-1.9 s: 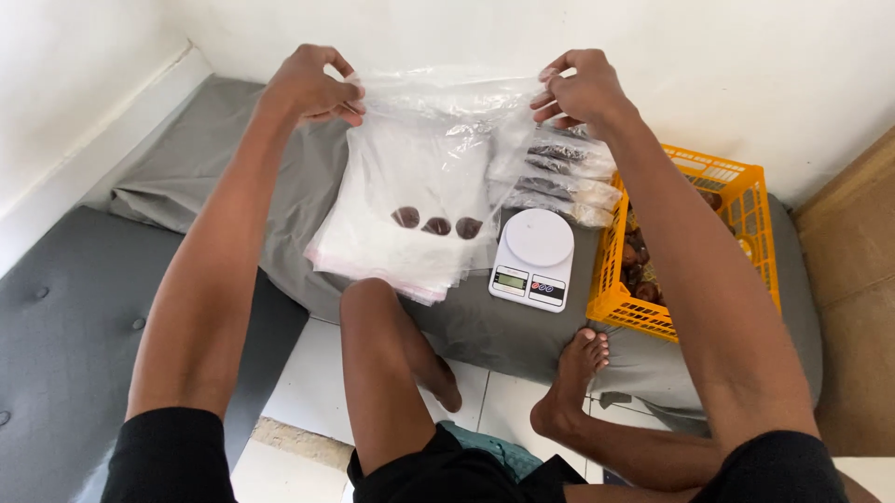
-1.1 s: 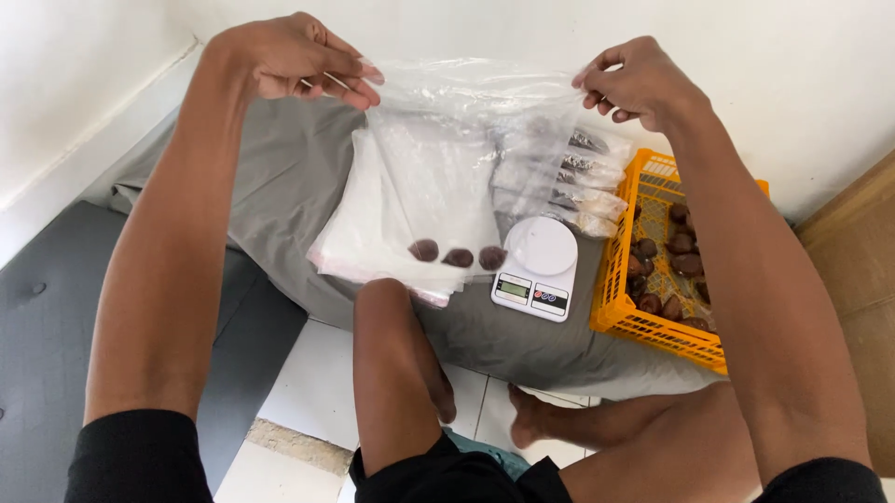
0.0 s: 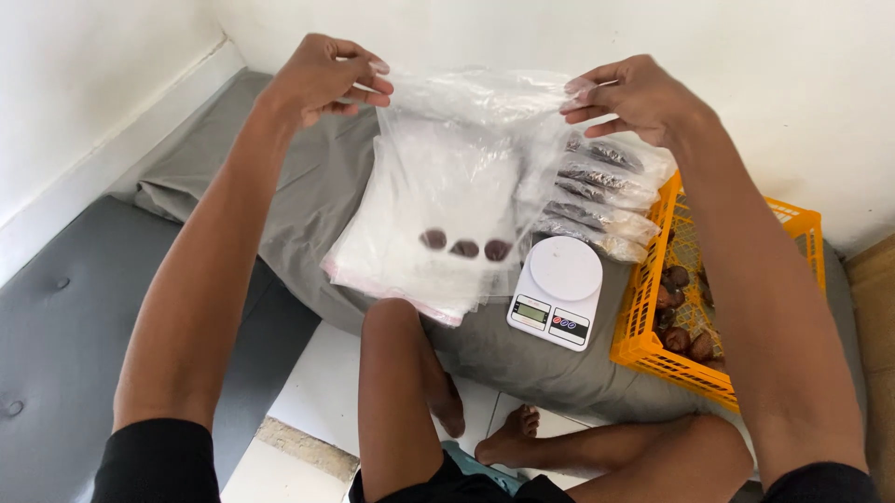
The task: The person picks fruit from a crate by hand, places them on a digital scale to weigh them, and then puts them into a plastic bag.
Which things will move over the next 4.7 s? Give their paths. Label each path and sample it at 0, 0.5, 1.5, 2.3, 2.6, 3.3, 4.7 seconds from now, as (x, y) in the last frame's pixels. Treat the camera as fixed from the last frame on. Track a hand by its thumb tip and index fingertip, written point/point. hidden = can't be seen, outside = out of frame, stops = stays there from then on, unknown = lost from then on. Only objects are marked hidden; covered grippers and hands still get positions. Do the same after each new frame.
clear plastic bag with three brown fruits: (468, 175) (464, 159) (449, 283) (446, 283) (445, 283) (444, 288) (441, 294)
left hand: (371, 71)/(385, 75) (367, 80)/(374, 91) (416, 250)/(414, 246) (410, 240)/(417, 207) (411, 238)/(413, 219) (410, 259)/(419, 238) (397, 256)/(399, 247)
right hand: (578, 93)/(569, 94) (579, 108)/(563, 103) (479, 237)/(481, 234) (492, 226)/(483, 205) (491, 230)/(484, 214) (483, 243)/(481, 235) (497, 255)/(491, 246)

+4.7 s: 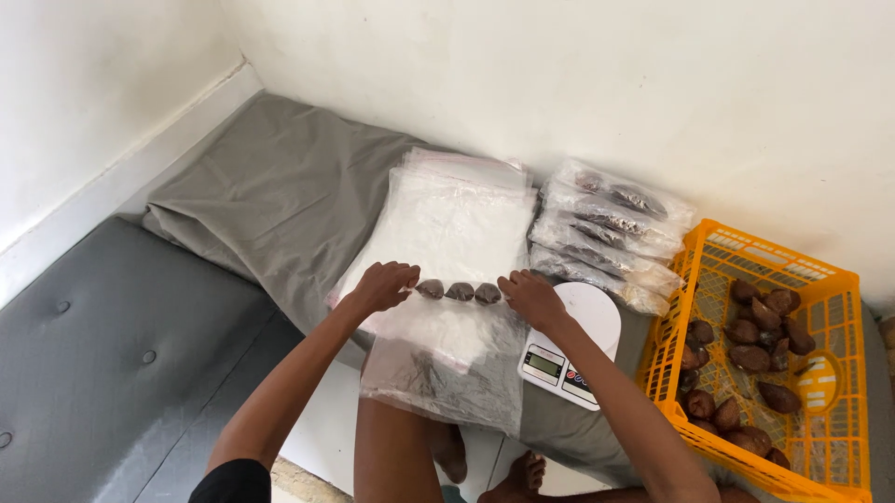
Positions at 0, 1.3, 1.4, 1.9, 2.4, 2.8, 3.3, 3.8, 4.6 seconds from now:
clear plastic bag with three brown fruits: (449, 338) (453, 340) (453, 339) (457, 331) (457, 334) (458, 335) (461, 340) (470, 304) (471, 305)
left hand: (405, 295)/(408, 286) (400, 310)/(397, 296) (400, 306)/(399, 294) (400, 299)/(410, 288) (396, 310)/(404, 305) (406, 310)/(407, 300) (403, 316)/(408, 304) (411, 286)/(415, 276) (403, 295)/(415, 290)
right hand: (510, 299)/(504, 289) (503, 321)/(508, 305) (503, 320)/(509, 304) (513, 319)/(513, 305) (511, 332)/(513, 322) (511, 327)/(510, 303) (513, 330)/(519, 320) (522, 302)/(527, 295) (531, 307)/(522, 305)

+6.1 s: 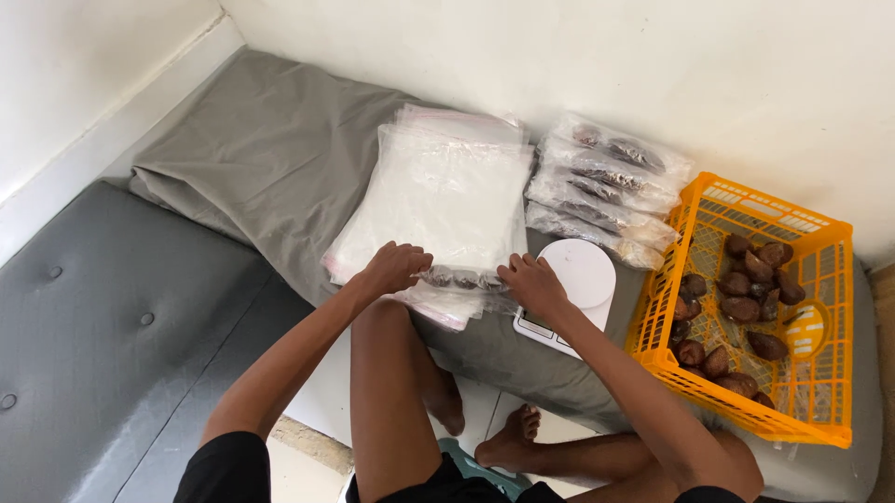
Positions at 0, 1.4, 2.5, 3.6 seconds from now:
clear plastic bag with three brown fruits: (461, 282) (456, 296) (557, 259) (612, 185)
left hand: (413, 281)/(418, 270) (408, 303)/(411, 285) (501, 225)/(510, 222) (563, 163)/(571, 150)
right hand: (514, 288)/(506, 276) (505, 312)/(506, 292) (618, 294)/(611, 274) (637, 204)/(675, 213)

